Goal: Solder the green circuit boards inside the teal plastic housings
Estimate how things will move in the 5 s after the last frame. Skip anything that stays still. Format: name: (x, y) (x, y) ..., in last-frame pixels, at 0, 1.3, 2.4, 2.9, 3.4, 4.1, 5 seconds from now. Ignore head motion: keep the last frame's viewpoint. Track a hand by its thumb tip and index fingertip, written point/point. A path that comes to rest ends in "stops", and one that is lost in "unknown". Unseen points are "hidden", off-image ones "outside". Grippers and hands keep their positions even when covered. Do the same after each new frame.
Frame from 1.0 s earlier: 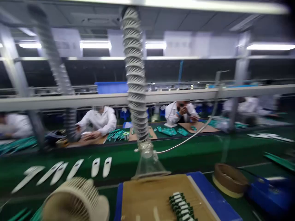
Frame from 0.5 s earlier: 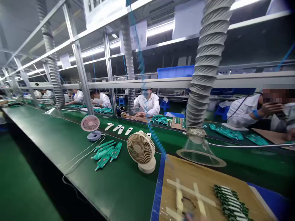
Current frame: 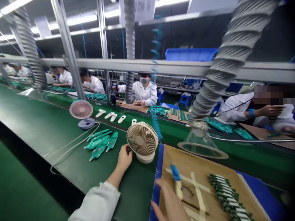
beige desk fan: (143, 142) (149, 136) hidden hidden (128, 153) outside outside
left hand: (133, 149)/(132, 146) (147, 163)/(145, 149) unknown

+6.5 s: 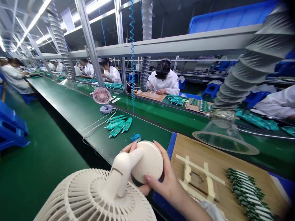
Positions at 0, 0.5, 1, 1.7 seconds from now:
beige desk fan: (113, 185) (102, 174) (86, 189) (100, 195)
left hand: (145, 177)/(137, 143) (138, 184)/(120, 139) (124, 186)/(108, 144) (133, 184)/(115, 145)
right hand: (146, 175)/(155, 144) (133, 162)/(143, 139) (115, 168)/(126, 144) (122, 169)/(131, 146)

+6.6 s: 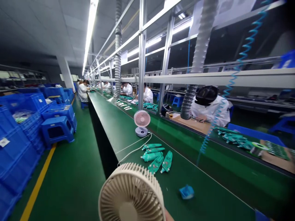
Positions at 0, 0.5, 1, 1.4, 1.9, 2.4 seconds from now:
white charging cable: (133, 152) (133, 152) (141, 152) (144, 151) (146, 152) (143, 153)

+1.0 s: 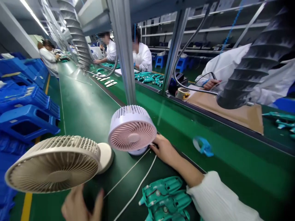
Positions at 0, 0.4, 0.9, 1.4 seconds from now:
beige desk fan: (60, 163) (60, 163) (60, 163) (53, 170)
white charging cable: (138, 187) (143, 180) (147, 193) (141, 199)
right hand: (150, 144)/(150, 142) (152, 145)/(155, 146) (151, 160)/(155, 171) (127, 161)/(132, 175)

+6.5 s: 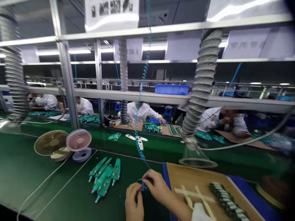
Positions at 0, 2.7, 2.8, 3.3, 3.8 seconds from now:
teal plastic housing: hidden (156, 192) (178, 209) outside outside
green circuit board: hidden outside outside outside (207, 208)
left hand: (141, 192)/(142, 189) (151, 180)/(146, 178) (169, 189)/(167, 189) (192, 195)/(192, 197) (197, 204)/(197, 204)
right hand: (140, 180)/(142, 182) outside outside outside (212, 212)/(207, 207)

